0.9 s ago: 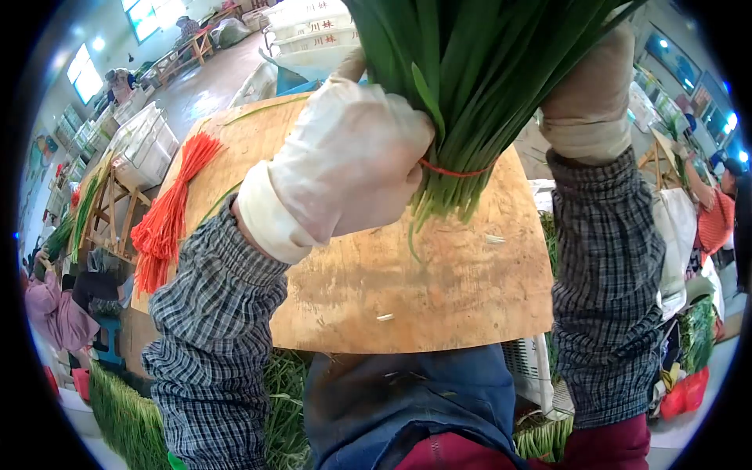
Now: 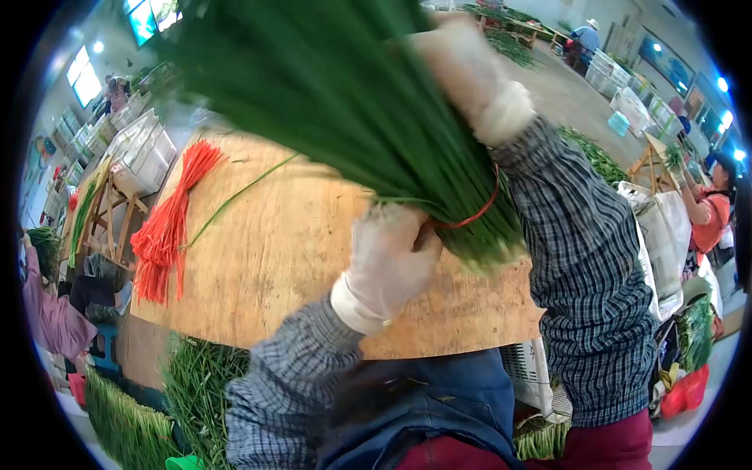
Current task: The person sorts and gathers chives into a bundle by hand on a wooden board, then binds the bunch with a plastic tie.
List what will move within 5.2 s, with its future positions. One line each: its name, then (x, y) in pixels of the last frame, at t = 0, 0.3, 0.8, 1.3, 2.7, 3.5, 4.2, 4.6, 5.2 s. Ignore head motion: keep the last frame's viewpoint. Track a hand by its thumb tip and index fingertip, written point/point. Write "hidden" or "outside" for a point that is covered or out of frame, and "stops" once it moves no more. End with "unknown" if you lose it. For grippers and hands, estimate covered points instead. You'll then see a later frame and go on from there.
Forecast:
bundle of green chives: (353, 106) (339, 240) (357, 235) (366, 231) (382, 230) (378, 237) (354, 225) (346, 231) (362, 241)
red plastic tie: (476, 214) (433, 254) (430, 252) (433, 245) (446, 243) (448, 239) (442, 244) (445, 254) (450, 273)
left hand: (429, 229)/(427, 224) (417, 277)/(423, 277) (415, 277)/(421, 282) (419, 280)/(421, 285) (433, 275)/(437, 282) (443, 271)/(448, 278) (452, 284)/(454, 284) (460, 247)/(465, 248) (424, 273)/(431, 282)
right hand: (383, 49)/(385, 52) (330, 196)/(339, 152) (433, 277)/(435, 205) (423, 267)/(443, 208) (424, 253)/(451, 212) (457, 257)/(457, 215) (453, 239)/(458, 199) (448, 246)/(450, 215) (426, 273)/(447, 217)

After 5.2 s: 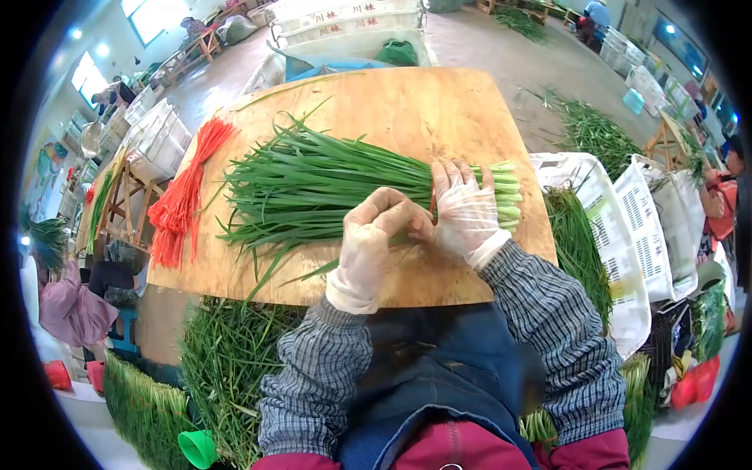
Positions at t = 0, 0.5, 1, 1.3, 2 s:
bundle of green chives: (358, 188) (360, 191) (344, 191) (336, 181) (331, 189)
left hand: (407, 202)/(415, 211) (414, 229)/(408, 225) (432, 216)/(440, 222) (427, 208)/(434, 218) (457, 188)/(450, 192)
right hand: (423, 220)/(439, 163) (431, 219)/(441, 156) (439, 205)/(437, 157) (447, 204)/(445, 155) (426, 231)/(436, 179)

